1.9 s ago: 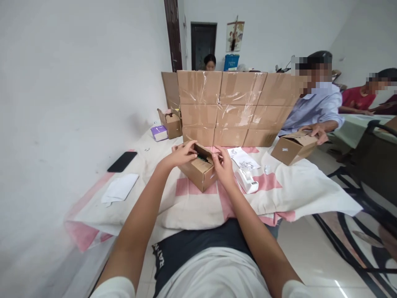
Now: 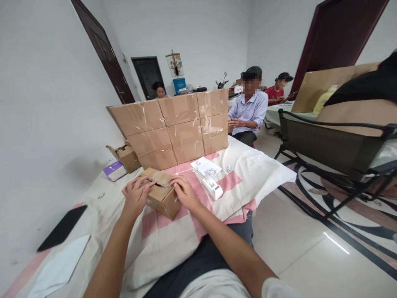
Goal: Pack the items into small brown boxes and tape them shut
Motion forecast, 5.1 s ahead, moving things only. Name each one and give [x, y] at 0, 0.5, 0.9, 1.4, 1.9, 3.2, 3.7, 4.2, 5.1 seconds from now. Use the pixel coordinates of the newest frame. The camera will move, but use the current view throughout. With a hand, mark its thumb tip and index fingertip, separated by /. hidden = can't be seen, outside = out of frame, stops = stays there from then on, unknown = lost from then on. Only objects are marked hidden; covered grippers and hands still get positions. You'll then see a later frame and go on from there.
small brown box with white sticker: [162, 195] [163, 195] [161, 195] [160, 192] [195, 158] [219, 138] stops
small brown box with torn flaps: [127, 157] [127, 157] [127, 157] [127, 157] [127, 157] [118, 151] [100, 145] [148, 182] [160, 171]
purple tissue pack: [115, 171] [115, 171] [115, 171] [115, 171] [115, 171] [110, 167] [83, 170] [110, 173] [166, 180]
left hand: [147, 185]/[155, 182] [146, 186]/[156, 184] [149, 186]/[158, 183] [149, 186]/[157, 184] [154, 203]/[155, 191] [122, 166]/[114, 167] [98, 168]/[90, 169] unknown
right hand: [174, 184]/[170, 187] [173, 185]/[168, 178] [172, 185]/[168, 181] [156, 209]/[165, 190] [208, 168]/[217, 160] [114, 162]/[116, 153] [105, 156]/[110, 159] [162, 173]/[162, 176] [176, 174]/[178, 159]

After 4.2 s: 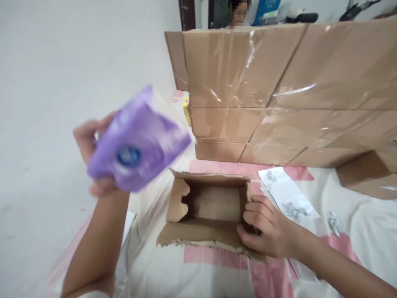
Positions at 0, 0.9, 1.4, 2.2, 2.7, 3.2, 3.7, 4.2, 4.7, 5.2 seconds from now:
small brown box with torn flaps: [211, 214] [244, 209] [208, 201] [225, 207] [219, 207] stops
purple tissue pack: [161, 153] [235, 212] [226, 209] stops
right hand: [242, 220]/[245, 234] [263, 230]/[284, 210] [234, 228]/[234, 216] [306, 241]/[314, 216] [337, 257]/[321, 263] [325, 265]/[353, 297] [318, 274]/outside [323, 277]/outside [321, 270]/outside [316, 268]/outside

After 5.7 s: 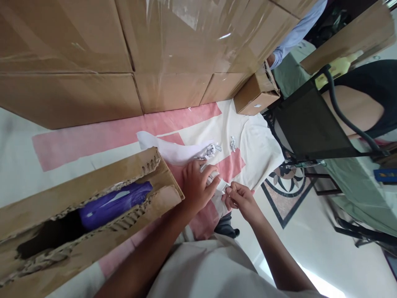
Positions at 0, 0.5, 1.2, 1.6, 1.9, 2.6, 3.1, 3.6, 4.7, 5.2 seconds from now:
right hand: [227, 188]/[236, 197] [227, 189]/[233, 196] [227, 189]/[230, 197] [228, 189]/[230, 197] [228, 189]/[230, 196] [235, 187]/[238, 194] [227, 185]/[236, 168] [224, 180]/[231, 164] [236, 181]/[230, 174] [231, 183]/[238, 170]

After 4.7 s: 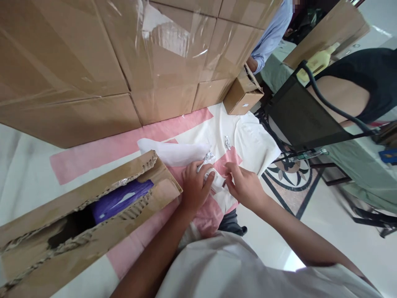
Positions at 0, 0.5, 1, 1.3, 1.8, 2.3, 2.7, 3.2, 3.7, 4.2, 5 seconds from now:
left hand: [213, 172]/[213, 167] [213, 172]/[212, 167] [212, 172]/[212, 167] [213, 172]/[212, 167] [212, 172]/[212, 168] [212, 172]/[212, 168] [212, 171]/[212, 167] [219, 178]/[212, 168] [217, 179]/[213, 168] [218, 178]/[212, 166] [203, 172]/[201, 179]
right hand: [231, 175]/[225, 168] [228, 177]/[232, 164] [222, 176]/[220, 169] [224, 176]/[228, 168] [220, 179]/[225, 168] [221, 176]/[219, 170] [228, 183]/[222, 185] [232, 192]/[230, 199] [229, 202]/[242, 207] [217, 196]/[231, 183] [198, 154]/[204, 145]

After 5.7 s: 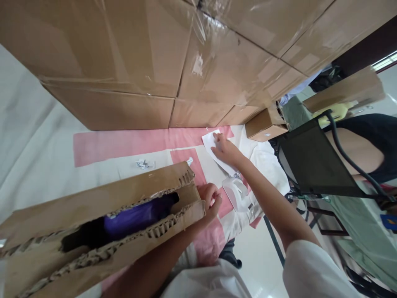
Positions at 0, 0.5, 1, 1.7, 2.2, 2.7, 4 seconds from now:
small brown box with torn flaps: [115, 225] [115, 225] [115, 225] [128, 209] [146, 211] [141, 248] [155, 233]
white paper sheet: [218, 151] [204, 151] [209, 151] stops
strip of clear tape: hidden hidden [217, 159] [184, 162] [169, 161] [153, 194] [172, 185]
left hand: [218, 195]/[215, 201] [218, 196]/[215, 201] [246, 240]/[239, 242] [159, 216]/[171, 190] [162, 225]/[170, 204] [131, 200]/[141, 212] [166, 233]/[149, 239]
right hand: [214, 149]/[216, 141] [200, 144]/[203, 135] [218, 157]/[221, 156] [186, 165]/[188, 171] [172, 161]/[176, 171] [161, 191]/[160, 192] [178, 188]/[166, 178]

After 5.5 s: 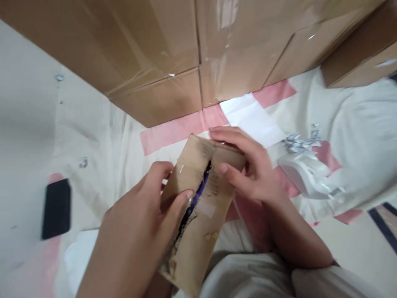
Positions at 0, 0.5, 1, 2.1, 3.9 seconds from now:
small brown box with torn flaps: [197, 211] [195, 202] outside hidden hidden
strip of clear tape: [208, 166] [196, 190] hidden hidden hidden
right hand: [217, 169]/[206, 141] [230, 225]/[206, 149] outside unknown

